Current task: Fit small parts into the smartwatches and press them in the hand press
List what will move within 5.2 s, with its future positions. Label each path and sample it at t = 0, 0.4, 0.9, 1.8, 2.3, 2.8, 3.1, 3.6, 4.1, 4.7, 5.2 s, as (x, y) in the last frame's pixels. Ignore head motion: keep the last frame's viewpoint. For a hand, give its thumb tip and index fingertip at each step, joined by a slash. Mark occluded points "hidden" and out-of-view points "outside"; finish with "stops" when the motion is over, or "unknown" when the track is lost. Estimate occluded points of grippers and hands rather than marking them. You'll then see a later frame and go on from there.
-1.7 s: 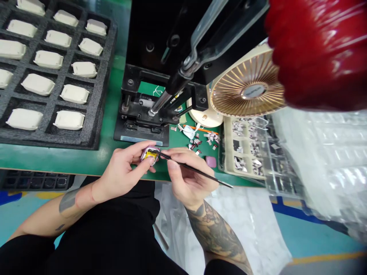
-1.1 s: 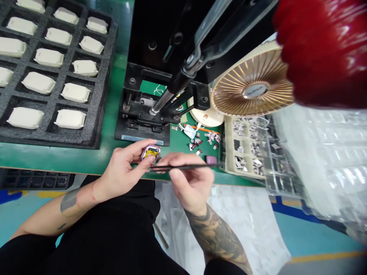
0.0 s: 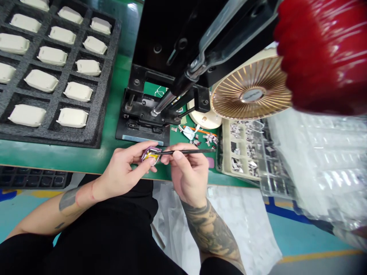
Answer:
purple smartwatch body: (151, 155) (148, 149) (148, 150) (150, 153) (150, 152) (152, 152) (151, 153) (150, 155) (150, 159) (152, 159) (157, 162)
black tweezers: (187, 152) (199, 162) (358, 212) (181, 158) stops
left hand: (156, 160)/(159, 143) (154, 153)/(154, 138) (152, 152)/(150, 138) (157, 157)/(151, 137) (154, 156)/(150, 138) (155, 156)/(152, 140) (154, 157)/(153, 142) (155, 160)/(151, 149) (156, 165)/(152, 152) (155, 165)/(152, 151) (161, 165)/(162, 162)
right hand: (171, 155)/(170, 152) (181, 159)/(184, 154) (327, 195)/(310, 197) (252, 153)/(240, 146) (239, 133)/(235, 127) (247, 132)/(243, 123) (257, 135)/(251, 129) (275, 149)/(265, 142) (312, 176)/(302, 163) (294, 146)/(278, 142) (168, 164)/(166, 163)

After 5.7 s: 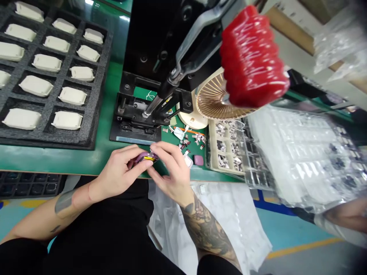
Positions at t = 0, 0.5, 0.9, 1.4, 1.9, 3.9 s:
purple smartwatch body: (147, 157) (140, 158) (144, 157) (141, 148) (142, 149) (135, 162)
purple watch back cover: (198, 160) (198, 160) (199, 160) (201, 152) (144, 147) (136, 160)
left hand: (151, 160)/(148, 164) (147, 162)/(139, 170) (147, 161)/(147, 155) (147, 153)/(146, 137) (144, 157)/(147, 135) (138, 169)/(138, 154)
right hand: (148, 165)/(151, 146) (145, 167)/(142, 155) (206, 166)/(200, 163) (202, 157)/(201, 150) (150, 155)/(144, 147) (165, 147)/(155, 134)

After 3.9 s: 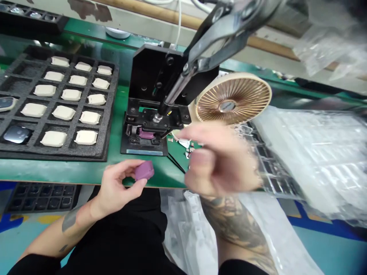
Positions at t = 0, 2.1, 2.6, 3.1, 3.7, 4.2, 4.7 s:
purple smartwatch body: (144, 171) (33, 75) (37, 72) (37, 72) (37, 72) (37, 72) hidden
black tweezers: (175, 163) (175, 163) (173, 159) (188, 164) (188, 170) (191, 172) (259, 184)
purple watch back cover: (144, 170) (32, 74) (37, 71) (37, 71) (37, 71) (37, 71) hidden
cream smartwatch body: (5, 103) (5, 103) (77, 134) (145, 164) (152, 161) (150, 157) (146, 156)
left hand: (147, 178)/(146, 163) (37, 75)/(28, 70) unknown

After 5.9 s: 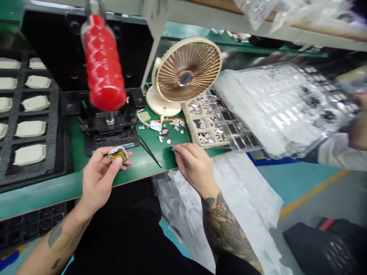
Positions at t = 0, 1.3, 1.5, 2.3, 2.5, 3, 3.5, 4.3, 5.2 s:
cream smartwatch body: (118, 155) (116, 157) (130, 162) (130, 162) (127, 162) (113, 159) (110, 155) (124, 155) (125, 160)
cream watch back cover: hidden hidden hidden hidden hidden hidden (215, 169) (118, 154) (118, 159)
left hand: (121, 157)/(118, 152) (126, 160)/(122, 154) (133, 166)/(135, 162) (132, 164)/(131, 168) (130, 164)/(127, 172) (128, 162)/(119, 152) (128, 163)/(116, 142) (119, 160)/(117, 145) (118, 164)/(119, 155)
right hand: (176, 153)/(170, 148) (207, 131)/(209, 131) (183, 141)/(188, 140) (132, 169)/(124, 157) (130, 168)/(119, 160) (192, 172)/(189, 167) (221, 173)/(218, 165) (124, 162)/(117, 153) (123, 160)/(118, 157)

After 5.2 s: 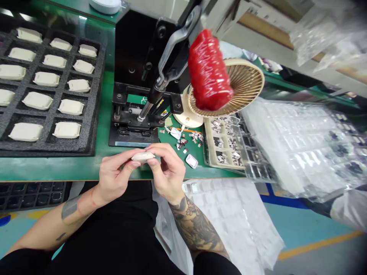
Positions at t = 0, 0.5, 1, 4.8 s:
black tweezers: (163, 151) (163, 151) (163, 151) (202, 161)
hand press lever with red grip: (209, 73) hidden hidden (198, 73)
cream smartwatch body: (143, 157) (137, 146) (136, 166) hidden
cream watch back cover: (143, 155) (137, 144) (136, 165) hidden
left hand: (142, 160)/(145, 152) (139, 149)/(136, 134) (138, 172)/(137, 158) unknown

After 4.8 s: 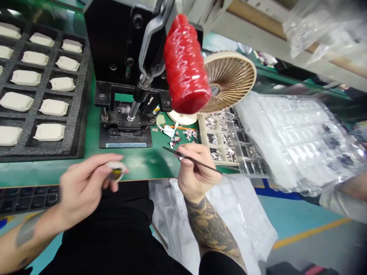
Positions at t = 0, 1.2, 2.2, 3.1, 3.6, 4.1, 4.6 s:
black tweezers: (193, 160) (185, 162) (154, 162) stops
cream smartwatch body: hidden (129, 150) (145, 156) (149, 159) (149, 158) (140, 150) (131, 146)
cream watch back cover: hidden hidden hidden (197, 187) (204, 186) (174, 154) (142, 146)
right hand: (179, 157)/(177, 150) (170, 163)/(171, 158) (190, 166)/(183, 161) (202, 187)/(199, 184) (207, 189)/(206, 184) (176, 164)/(178, 155) (142, 154)/(143, 143)

